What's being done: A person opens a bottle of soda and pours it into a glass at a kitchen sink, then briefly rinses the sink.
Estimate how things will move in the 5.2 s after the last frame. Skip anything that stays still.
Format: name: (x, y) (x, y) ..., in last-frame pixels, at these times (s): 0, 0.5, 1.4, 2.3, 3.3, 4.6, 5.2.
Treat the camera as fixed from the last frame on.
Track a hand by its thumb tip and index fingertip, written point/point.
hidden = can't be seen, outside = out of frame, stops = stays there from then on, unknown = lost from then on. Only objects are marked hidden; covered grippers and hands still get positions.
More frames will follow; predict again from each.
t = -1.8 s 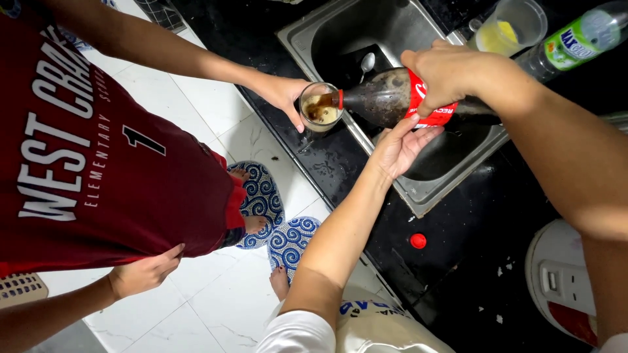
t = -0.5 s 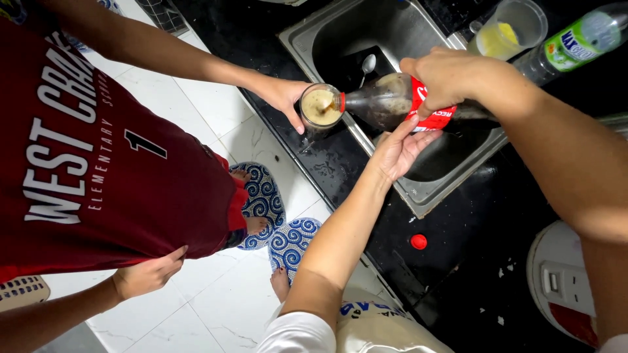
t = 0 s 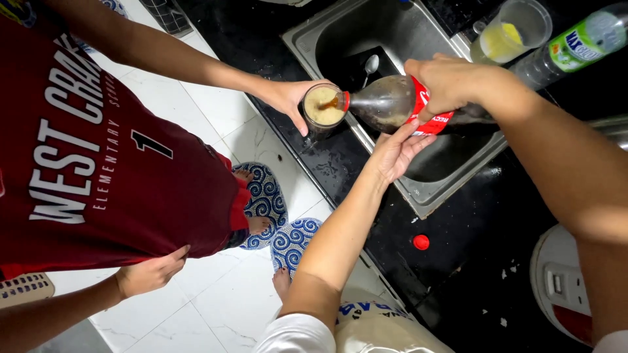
soda bottle with red label: (414, 104) (395, 111) (428, 136) (423, 143) (414, 147) (424, 131) (424, 136)
red bottle cap: (421, 242) (421, 242) (421, 242) (448, 176) hidden hidden hidden
left hand: (417, 121)/(424, 112) (415, 131)/(383, 113) (421, 164)/(409, 124) (382, 123)/(381, 105) (374, 89)/(372, 84) outside (374, 53)/(376, 57)
right hand: (420, 126)/(420, 89) (406, 140)/(408, 97) (413, 164)/(434, 134) (435, 180)/(442, 174) (428, 129)/(439, 126) (454, 154)/(432, 130) (450, 152)/(438, 135)

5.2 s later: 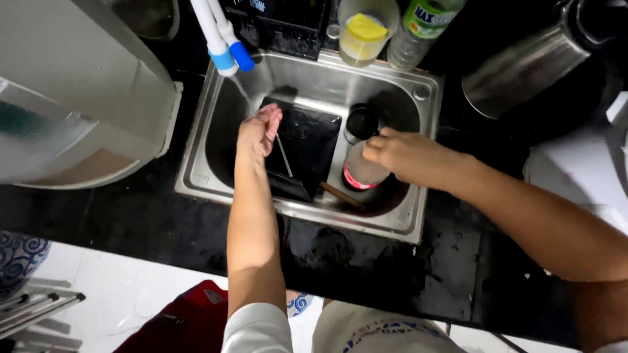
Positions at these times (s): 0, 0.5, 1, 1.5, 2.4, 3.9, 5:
white flexible faucet with light blue nozzle: (219, 49) (219, 49) (219, 49) (219, 49) (219, 49) (219, 49) (239, 38)
left hand: (266, 103)/(271, 104) (291, 106)/(304, 109) (256, 98)/(263, 95) (248, 84)/(262, 80) (263, 118)/(268, 110) (370, 171)/(364, 138) (261, 42)/(242, 55)
right hand: (397, 161)/(376, 157) (396, 158)/(377, 153) (375, 158)/(379, 143) (371, 158)/(387, 141) (312, 115)/(304, 119) (359, 143)/(382, 141) (377, 156)/(385, 143)

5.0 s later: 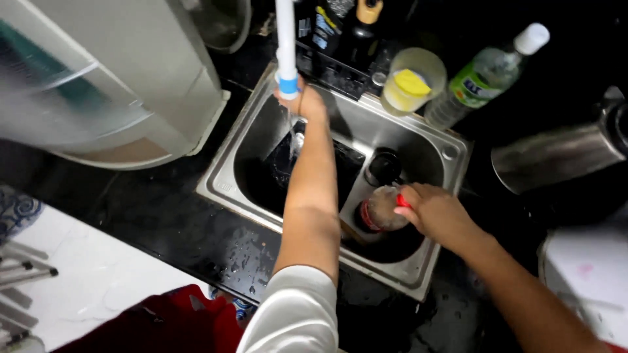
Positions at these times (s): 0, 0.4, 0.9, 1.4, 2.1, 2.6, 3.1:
soda bottle with red label: (383, 209) (383, 203) (388, 196) (384, 193) (483, 256) hidden hidden
red bottle cap: (402, 201) (411, 181) (407, 171) (404, 161) (539, 200) hidden hidden
left hand: (303, 76)/(282, 83) (380, 151)/(374, 131) (412, 196)/(399, 161) (385, 205)/(371, 183) (381, 222)/(366, 200) (470, 228)/(469, 213) (380, 240)/(372, 223)
right hand: (396, 211)/(406, 200) (403, 186)/(417, 173) (402, 150)/(419, 164) (391, 159)/(407, 152) (508, 183)/(535, 196) unknown

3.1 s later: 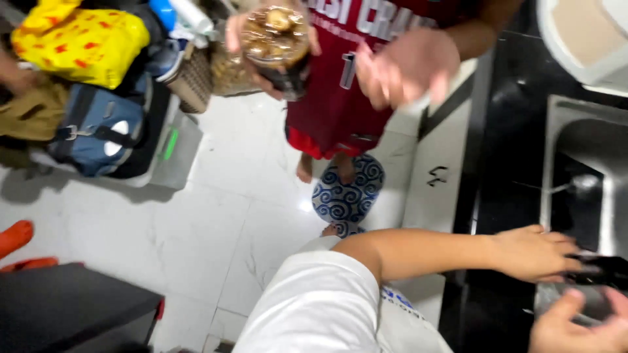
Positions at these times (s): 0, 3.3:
left hand: (556, 280)/(575, 268) (230, 126)/(231, 130)
right hand: (576, 291)/(606, 293) (263, 20)/(267, 23)

